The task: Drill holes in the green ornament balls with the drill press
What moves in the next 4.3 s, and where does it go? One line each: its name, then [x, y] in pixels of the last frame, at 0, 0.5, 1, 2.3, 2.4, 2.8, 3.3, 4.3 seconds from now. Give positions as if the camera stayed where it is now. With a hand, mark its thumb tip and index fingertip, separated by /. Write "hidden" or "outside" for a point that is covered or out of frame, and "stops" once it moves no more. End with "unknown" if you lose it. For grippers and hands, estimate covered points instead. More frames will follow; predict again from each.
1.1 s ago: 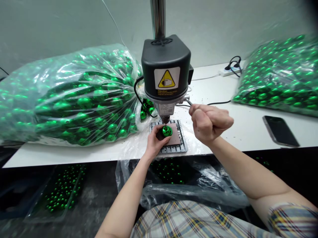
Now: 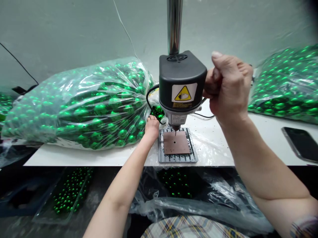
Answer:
drill press feed lever: [204, 99] [205, 98] [204, 99] [208, 99] [209, 99] [209, 99] [209, 103] [207, 111]
green ornament ball: hidden [153, 121] [162, 137] [172, 137] [174, 137] [177, 139] stops
left hand: [155, 123]/[157, 119] [155, 130]/[158, 123] [159, 134]/[163, 130] [173, 141]/[170, 131] [174, 141]/[170, 131] [181, 144]/[176, 133] [181, 142]/[173, 134] [181, 141]/[173, 134]
right hand: [214, 48]/[219, 80] [215, 48]/[218, 79] [216, 50]/[219, 76] [231, 38]/[222, 77] [239, 33]/[222, 78] [234, 34]/[223, 78] [228, 54]/[222, 91] [212, 109]/[221, 130]

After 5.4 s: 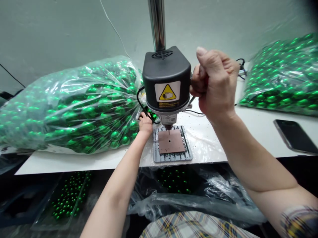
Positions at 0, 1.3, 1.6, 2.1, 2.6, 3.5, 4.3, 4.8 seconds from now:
drill press feed lever: [193, 98] [195, 98] [195, 98] [195, 98] [195, 98] [194, 111] [194, 99] [191, 99]
green ornament ball: hidden [156, 135] [161, 135] [167, 136] [170, 138] [170, 139] [170, 155] hidden
right hand: [196, 42]/[209, 79] [219, 30]/[208, 74] [212, 36]/[209, 74] [207, 36]/[210, 76] [208, 38]/[208, 74] [200, 113]/[212, 131] [200, 44]/[206, 83] [197, 52]/[207, 85]

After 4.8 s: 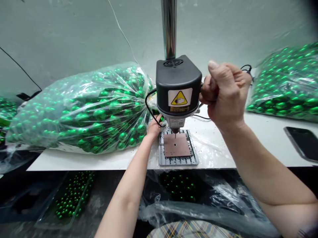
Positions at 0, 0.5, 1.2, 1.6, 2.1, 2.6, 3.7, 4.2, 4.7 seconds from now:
drill press feed lever: [202, 104] [203, 102] [205, 105] [206, 104] [205, 104] [205, 114] [206, 104] [203, 103] [203, 103]
green ornament ball: hidden [156, 124] [163, 139] [171, 139] [176, 142] [176, 142] [171, 146] hidden hidden
right hand: [209, 62]/[217, 91] [217, 57]/[218, 90] [214, 59]/[218, 88] [218, 52]/[219, 87] [217, 57]/[217, 87] [214, 109]/[221, 134] [220, 49]/[216, 88] [209, 56]/[217, 87] [212, 54]/[219, 87]

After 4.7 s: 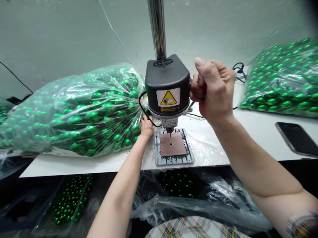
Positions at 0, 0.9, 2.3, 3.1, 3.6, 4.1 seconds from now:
drill press feed lever: [193, 102] [195, 103] [196, 104] [196, 112] stops
green ornament ball: hidden [160, 142] [165, 141] [172, 141] stops
right hand: [197, 54]/[207, 86] [202, 48]/[208, 83] [211, 47]/[209, 83] [203, 83]/[208, 114] [199, 118]/[213, 135] [201, 97]/[208, 120]

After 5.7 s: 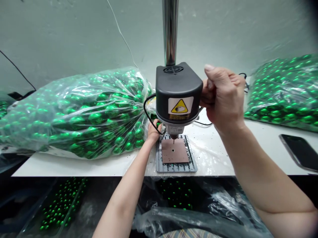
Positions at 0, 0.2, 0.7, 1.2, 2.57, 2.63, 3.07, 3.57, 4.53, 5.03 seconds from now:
drill press feed lever: [202, 108] [202, 108] [203, 110] [203, 110] [204, 110] [205, 111] [204, 123] [203, 124] [205, 111] [202, 110]
green ornament ball: [157, 124] [154, 134] [163, 147] [168, 144] [175, 147] [175, 148] [175, 147] [176, 147] [173, 180] hidden
left hand: [162, 125]/[161, 121] [159, 136]/[156, 130] [164, 146]/[158, 137] [173, 147]/[166, 137] [179, 152]/[173, 142] [179, 152]/[173, 143] [180, 153]/[173, 143] [180, 153]/[173, 143] [176, 178]/[170, 166] unknown
right hand: [206, 65]/[212, 91] [206, 65]/[214, 90] [206, 63]/[215, 88] [217, 57]/[213, 86] [214, 59]/[215, 87] [213, 62]/[216, 89] [214, 108]/[220, 134] [210, 133]/[222, 147] [212, 59]/[216, 89] [204, 68]/[216, 93]

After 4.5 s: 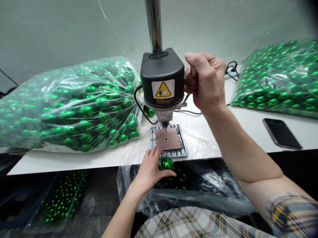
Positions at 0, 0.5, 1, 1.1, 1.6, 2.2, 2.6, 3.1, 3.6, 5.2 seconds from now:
drill press feed lever: [188, 96] [185, 95] [186, 94] [186, 94] [188, 96] [188, 95] [188, 97] [188, 106] [188, 109] [185, 90]
green ornament ball: [150, 111] [148, 116] [146, 120] [146, 121] [160, 134] [167, 135] [167, 136] [168, 136] [167, 136] hidden
right hand: [188, 42]/[197, 74] [183, 52]/[197, 78] [185, 50]/[197, 77] [186, 49]/[197, 78] [195, 37]/[199, 75] [191, 44]/[197, 74] [193, 46]/[199, 80] [194, 103]/[205, 123] [188, 122]/[205, 133] [189, 41]/[197, 75]

